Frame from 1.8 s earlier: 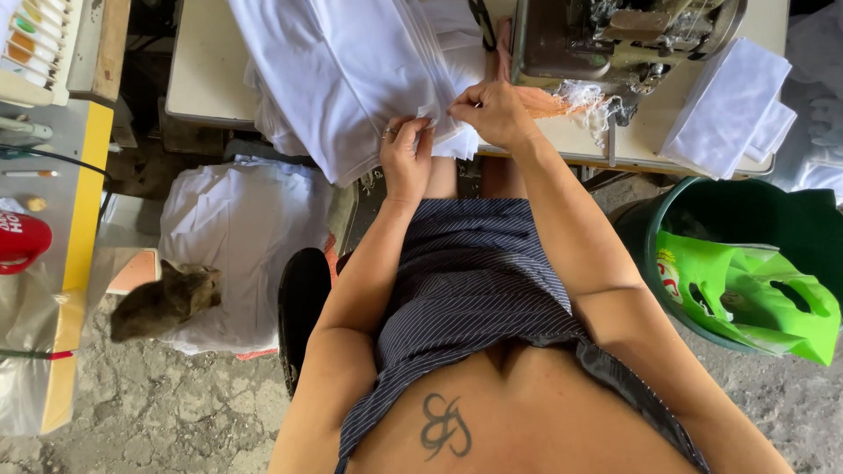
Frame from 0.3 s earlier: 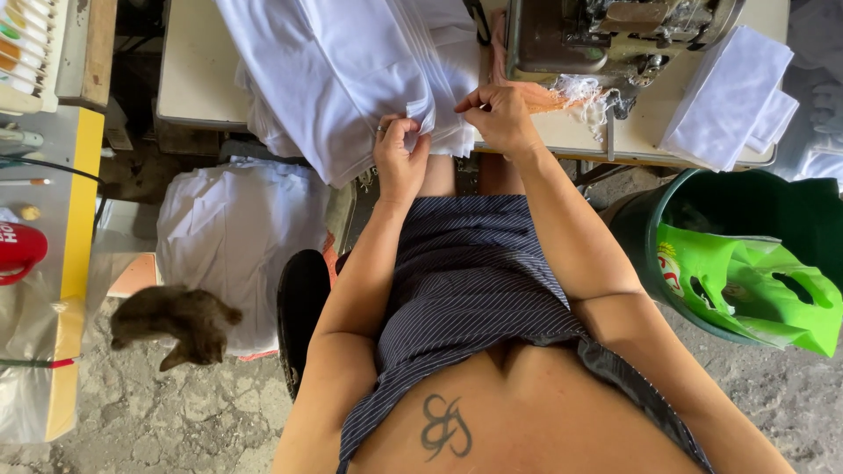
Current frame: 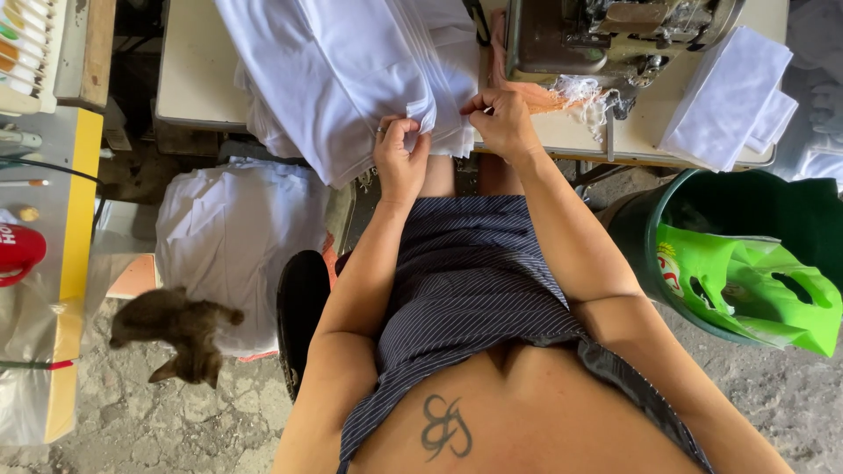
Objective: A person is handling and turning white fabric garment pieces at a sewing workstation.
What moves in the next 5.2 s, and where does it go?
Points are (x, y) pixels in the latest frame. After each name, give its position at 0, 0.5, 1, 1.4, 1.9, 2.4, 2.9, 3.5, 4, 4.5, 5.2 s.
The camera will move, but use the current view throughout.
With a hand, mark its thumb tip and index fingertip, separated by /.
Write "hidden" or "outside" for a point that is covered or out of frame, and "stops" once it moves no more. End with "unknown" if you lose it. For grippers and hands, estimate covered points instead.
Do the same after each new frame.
left hand: (425, 132)/(417, 130) (428, 127)/(427, 131) (424, 126)/(423, 130) (425, 128)/(431, 120) (440, 122)/(439, 120) (436, 119)/(435, 118) (430, 118)/(427, 111) (435, 125)/(431, 105) (423, 114)/(425, 113) (413, 102)/(417, 103) outside
right hand: (477, 117)/(460, 114) (460, 124)/(450, 122) (458, 135)/(443, 119) (477, 125)/(462, 112) (478, 118)/(465, 109) (461, 106)/(460, 107) (467, 116)/(444, 107) (453, 108)/(466, 117) (463, 105)/(464, 112) (425, 124)/(431, 112) (755, 300)/(635, 316)

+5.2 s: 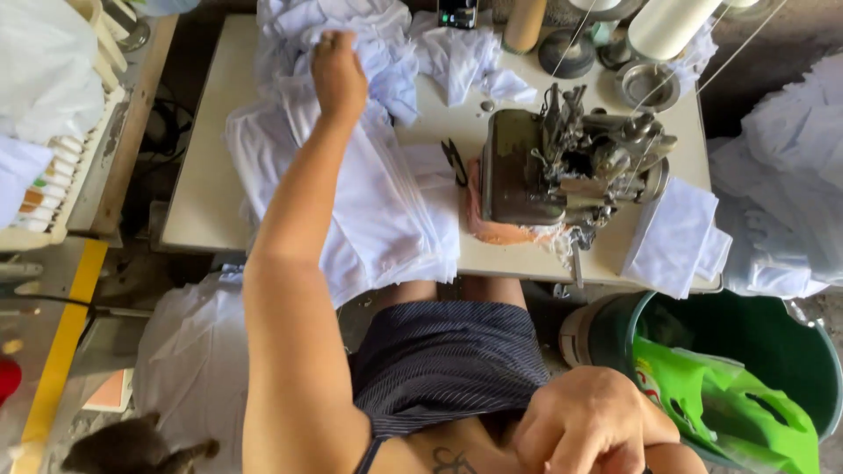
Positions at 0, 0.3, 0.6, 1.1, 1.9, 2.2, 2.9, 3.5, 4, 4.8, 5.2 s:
white fabric garment piece: hidden hidden outside (600, 157) (538, 338) (537, 327) (557, 381) (534, 350) (532, 296) (455, 364) (482, 334)
left hand: (355, 67)/(356, 43) (335, 46)/(338, 39) outside (566, 105)/(580, 111) (492, 279)/(503, 296) (471, 289)/(455, 296) (632, 322)/(616, 306) (621, 308)/(585, 299) (609, 277)/(577, 278) (425, 350)/(421, 338) (447, 336)/(441, 329)
right hand: outside (672, 398)/(617, 408) (707, 388)/(643, 406) (579, 306)/(689, 179) (633, 314)/(622, 314) (663, 271)/(664, 273) (637, 282)/(638, 278) (637, 289)/(660, 289) (570, 334)/(585, 300) (554, 328)/(560, 324) (596, 335)/(609, 312)

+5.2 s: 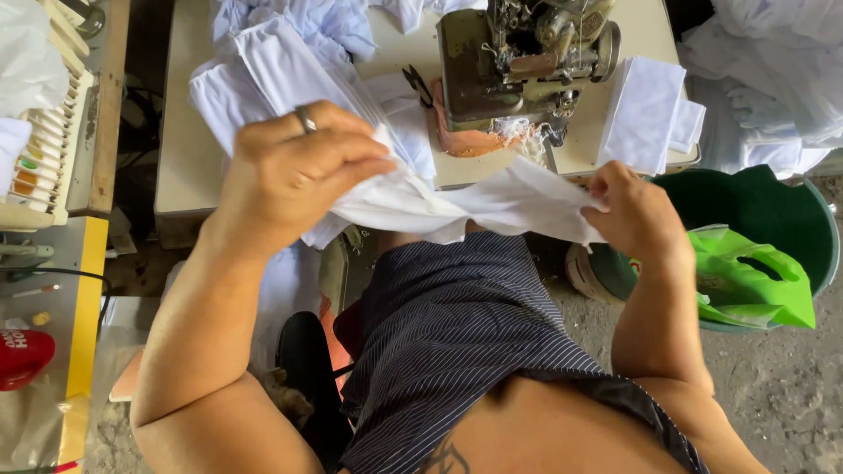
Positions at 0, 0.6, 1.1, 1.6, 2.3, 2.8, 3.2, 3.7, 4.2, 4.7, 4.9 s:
white fabric garment piece: (454, 207) (401, 224) (445, 174) (413, 131) (419, 129) (455, 138) (480, 172) (487, 180) (491, 175) stops
left hand: (395, 166)/(385, 154) (422, 182)/(412, 161) (456, 117)/(448, 101) (397, 76)/(389, 48) (405, 59)/(405, 53) (460, 57)/(460, 55) (510, 98)/(508, 84) (496, 108)/(501, 86) (500, 109)/(507, 83) (503, 109)/(506, 99) (502, 108)/(505, 90)
right hand: (578, 211)/(587, 186) (443, 243)/(446, 234) (452, 207)/(466, 203) (470, 193)/(468, 180) (474, 182)/(476, 172) (489, 187)/(493, 184) (491, 223)/(494, 218) (494, 219)/(499, 214) (510, 211)/(513, 206) (499, 205)/(502, 202) (501, 201)/(506, 201)

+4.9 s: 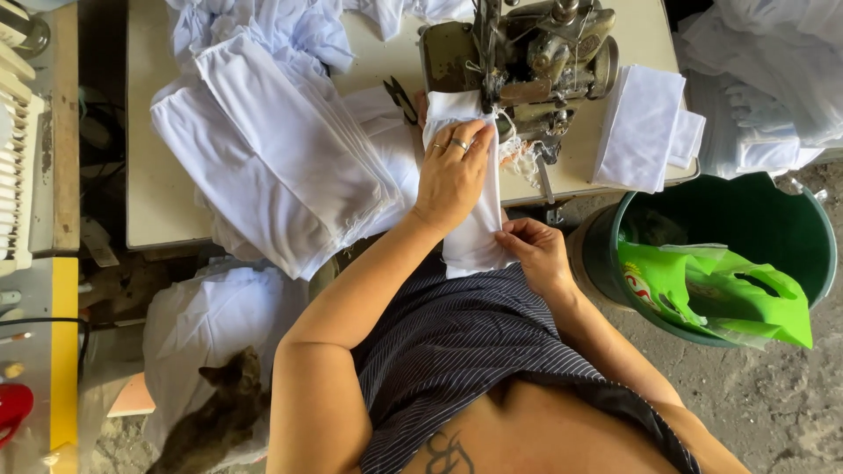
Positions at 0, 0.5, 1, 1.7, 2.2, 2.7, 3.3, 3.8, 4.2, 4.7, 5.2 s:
white fabric garment piece: (477, 204) (469, 186) (463, 160) (468, 157) (469, 147) (472, 170) (477, 165) (485, 161) (471, 150) (470, 140) (467, 139)
left hand: (491, 142)/(494, 123) (490, 142)/(492, 118) (493, 141)/(491, 127) (492, 116)/(472, 76) (466, 226)/(457, 220) (522, 257)/(530, 248) (534, 273)/(531, 241) (462, 180)/(444, 151) (424, 143)/(407, 154) (470, 136)/(458, 119) (504, 139)/(497, 117)
right hand: (492, 232)/(498, 230) (495, 207)/(501, 209) (491, 174)/(498, 177) (503, 188)/(505, 198) (511, 230)/(518, 234) (537, 250)/(542, 259) (539, 264)/(552, 261) (577, 241)/(581, 223) (515, 253)/(517, 248) (504, 249)/(508, 244) (534, 245)/(538, 238)

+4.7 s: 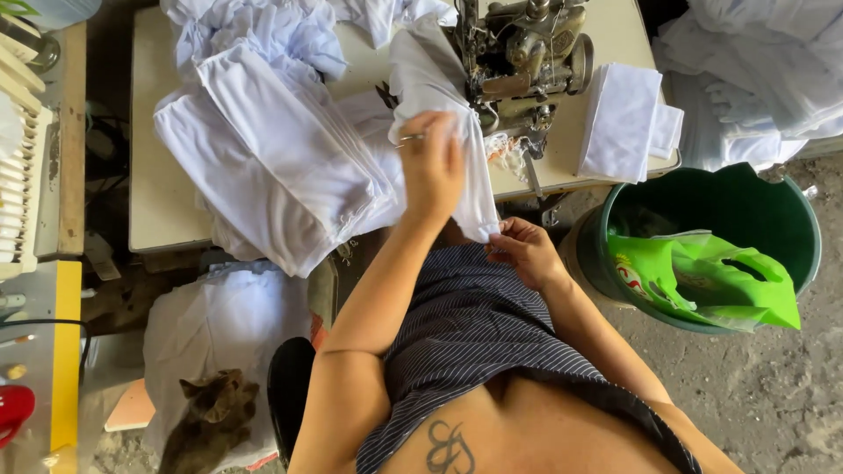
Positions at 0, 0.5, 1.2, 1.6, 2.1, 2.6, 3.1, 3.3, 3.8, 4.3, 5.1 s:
white fabric garment piece: (454, 132) (453, 133) (441, 111) (432, 89) (441, 90) (434, 71) (415, 163) (473, 222) (512, 199) (438, 315) (148, 139)
left hand: (452, 126)/(440, 109) (487, 130)/(478, 109) (479, 139)/(478, 120) (472, 120)/(469, 112) (425, 29)/(420, 24) (384, 6)/(394, 3) (387, 177)/(391, 144) (454, 247)/(455, 231) (377, 266)/(370, 262) (358, 351)/(365, 334) outside/(16, 186)
right hand: (493, 239)/(496, 235) (521, 234)/(526, 227) (473, 204)/(479, 200) (474, 178)/(493, 179) (478, 137)/(474, 128) (496, 133)/(475, 111) (500, 148)/(486, 156) (496, 142)/(490, 148) (594, 121)/(604, 130) (555, 296)/(497, 271) (243, 58)/(240, 57)

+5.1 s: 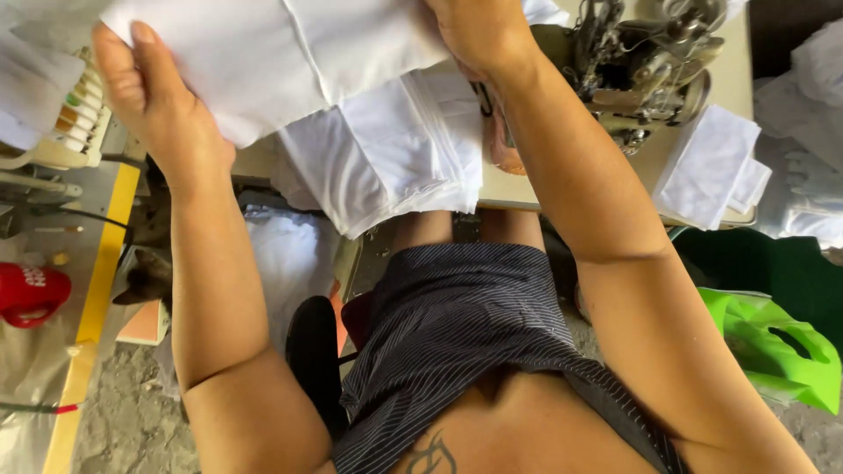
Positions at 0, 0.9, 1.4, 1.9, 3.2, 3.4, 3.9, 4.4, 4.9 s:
white fabric garment piece: (296, 53) (373, 94) stops
white fabric garment piece: hidden hidden hidden hidden (572, 249) (566, 219) (534, 172) (532, 172) (535, 212)
left hand: (153, 38)/(159, 68) outside unknown
right hand: outside (485, 240)/(489, 223) (581, 271)/(540, 232) (575, 143)/(693, 34) (667, 177)/(677, 164) (569, 226)/(588, 220) (561, 210)/(570, 207) (538, 244)/(545, 235) (540, 264)/(538, 261)

